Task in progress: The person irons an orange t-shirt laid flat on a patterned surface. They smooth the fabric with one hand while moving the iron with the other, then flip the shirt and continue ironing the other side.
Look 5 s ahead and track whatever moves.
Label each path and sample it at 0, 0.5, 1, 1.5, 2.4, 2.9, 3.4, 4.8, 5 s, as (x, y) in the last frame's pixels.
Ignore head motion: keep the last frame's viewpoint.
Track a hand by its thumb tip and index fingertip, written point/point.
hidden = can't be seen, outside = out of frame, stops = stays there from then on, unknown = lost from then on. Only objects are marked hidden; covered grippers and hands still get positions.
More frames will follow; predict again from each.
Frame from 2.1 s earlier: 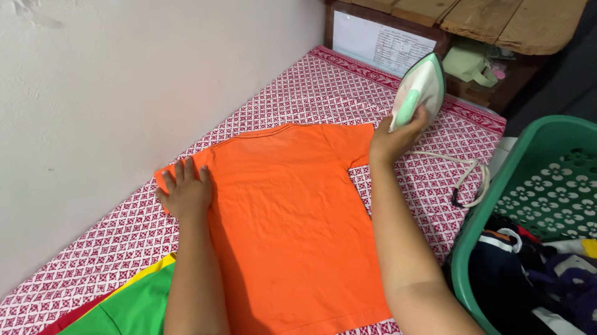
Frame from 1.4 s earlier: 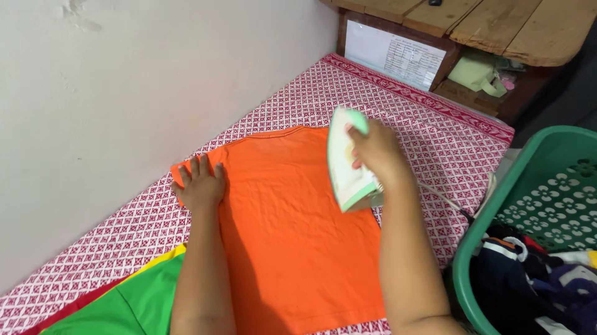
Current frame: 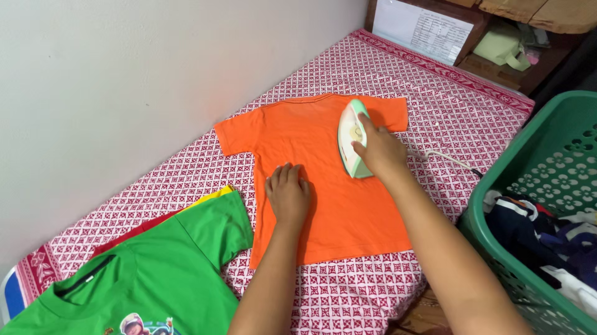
white and mint green iron: (356, 140) (365, 170) (355, 143) (361, 162) (355, 145) (358, 155) (358, 150) (355, 149) (358, 160)
right hand: (354, 145)/(363, 113) (367, 178)/(379, 138) (356, 150)/(365, 112) (364, 170)/(374, 130) (364, 140)/(359, 105) (369, 148)/(365, 114) (367, 146)/(361, 107) (366, 147)/(358, 107) (370, 160)/(361, 119)

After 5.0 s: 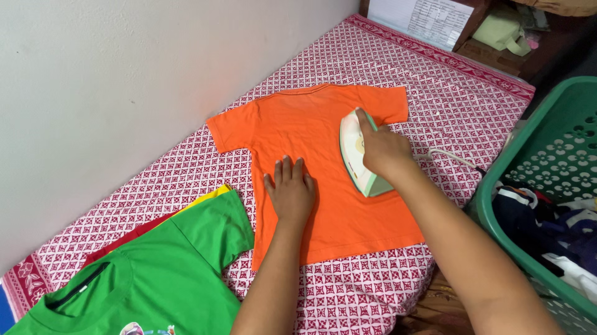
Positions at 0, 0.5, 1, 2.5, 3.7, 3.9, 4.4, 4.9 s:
white and mint green iron: (362, 153) (364, 158) (362, 152) (363, 152) (363, 154) (364, 160) (369, 186) (364, 197)
right hand: (375, 153)/(364, 109) (377, 157)/(366, 113) (374, 149)/(365, 106) (372, 152)/(366, 106) (375, 150)/(364, 110) (377, 156)/(366, 115) (380, 182)/(371, 137) (375, 193)/(367, 148)

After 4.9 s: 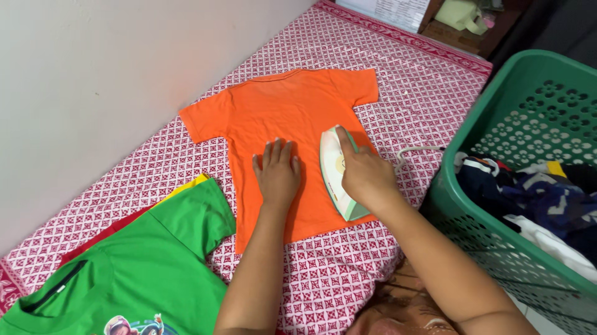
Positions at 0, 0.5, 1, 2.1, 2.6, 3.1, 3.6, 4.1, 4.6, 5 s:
white and mint green iron: (343, 173) (362, 172) (345, 146) (316, 152) (306, 138) (312, 173) (295, 134) (303, 178) (293, 157) (287, 138)
left hand: (294, 158)/(288, 143) (301, 160)/(295, 144) (301, 161)/(295, 145) (267, 184)/(260, 164) (265, 183)/(258, 164) (264, 182)/(256, 164) (258, 179)/(251, 163) (257, 179)/(249, 164) (253, 180)/(243, 162) (223, 175)/(211, 160)
right hand: (353, 169)/(343, 126) (376, 168)/(367, 125) (356, 142)/(345, 100) (325, 147)/(312, 105) (314, 132)/(300, 93) (325, 168)/(309, 126) (304, 127)/(288, 90) (319, 171)/(297, 132) (306, 149)/(286, 112) (298, 131)/(278, 95)

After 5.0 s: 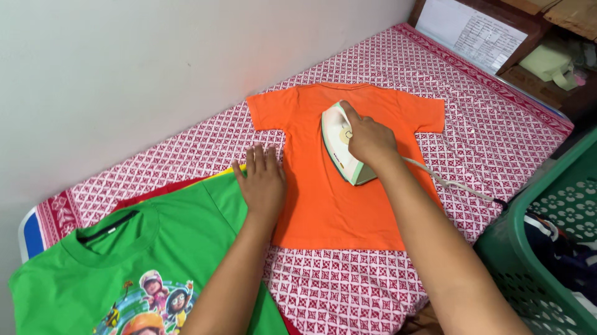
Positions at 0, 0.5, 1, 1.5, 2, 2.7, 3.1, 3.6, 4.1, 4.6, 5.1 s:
white and mint green iron: (346, 143) (351, 189) (337, 159) (332, 160) (329, 195) (328, 195) (328, 195) (327, 177) (322, 161) (322, 187) (314, 161)
left hand: (277, 164)/(269, 148) (277, 167)/(269, 152) (276, 168)/(268, 153) (276, 169)/(269, 153) (284, 168)/(275, 167) (285, 168)/(280, 168) (285, 171)/(283, 163) (284, 170)/(278, 165) (272, 164)/(268, 159) stops
right hand: (359, 139)/(348, 101) (364, 187)/(351, 144) (345, 153)/(339, 113) (343, 156)/(331, 116) (336, 191)/(328, 148) (334, 191)/(328, 149) (334, 190)/(328, 148) (331, 171)/(331, 130) (328, 162)/(321, 114) (324, 185)/(322, 140) (316, 155)/(311, 114)

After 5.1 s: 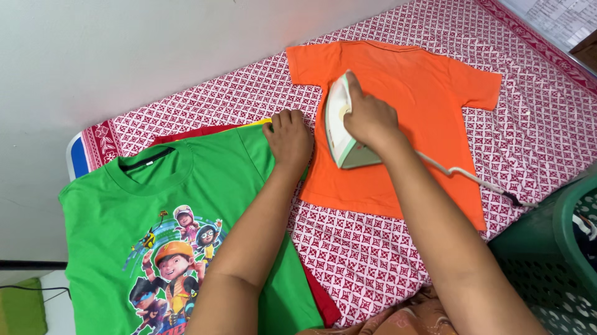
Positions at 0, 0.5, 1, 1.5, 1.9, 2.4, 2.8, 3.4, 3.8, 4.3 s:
white and mint green iron: (349, 122) (341, 143) (340, 154) (341, 149) (347, 149) (360, 99) (361, 131) (373, 76) (376, 109) (380, 92)
left hand: (303, 123)/(298, 116) (300, 124)/(299, 115) (300, 109)/(290, 85) (296, 112)/(283, 91) (300, 114)/(288, 95) (319, 125)/(316, 107) (319, 129)/(317, 108) (318, 129)/(317, 108) stops
right hand: (352, 115)/(354, 69) (343, 137)/(346, 90) (343, 150)/(343, 102) (342, 147)/(347, 97) (348, 143)/(359, 96) (363, 92)/(371, 49) (361, 126)/(374, 80) (379, 68)/(385, 29) (381, 102)/(390, 60) (388, 84)/(392, 44)

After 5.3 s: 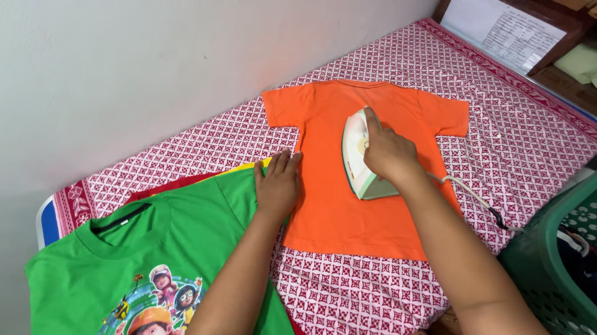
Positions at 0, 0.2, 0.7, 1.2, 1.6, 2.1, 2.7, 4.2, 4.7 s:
white and mint green iron: (366, 155) (362, 131) (369, 152) (371, 161) (369, 133) (380, 185) (366, 130) (350, 144) (353, 199)
left hand: (295, 173)/(295, 152) (294, 172)/(295, 151) (297, 172)/(298, 153) (319, 173)/(313, 151) (321, 178)/(315, 157) (321, 179)/(316, 158) (321, 179)/(315, 158) (313, 173)/(308, 154) (310, 172)/(307, 153)
right hand: (373, 149)/(373, 107) (371, 125)/(369, 86) (378, 146)/(375, 105) (380, 155)/(381, 114) (378, 128)/(376, 88) (390, 184)/(390, 136) (374, 124)/(371, 85) (358, 141)/(356, 97) (362, 199)/(359, 148)

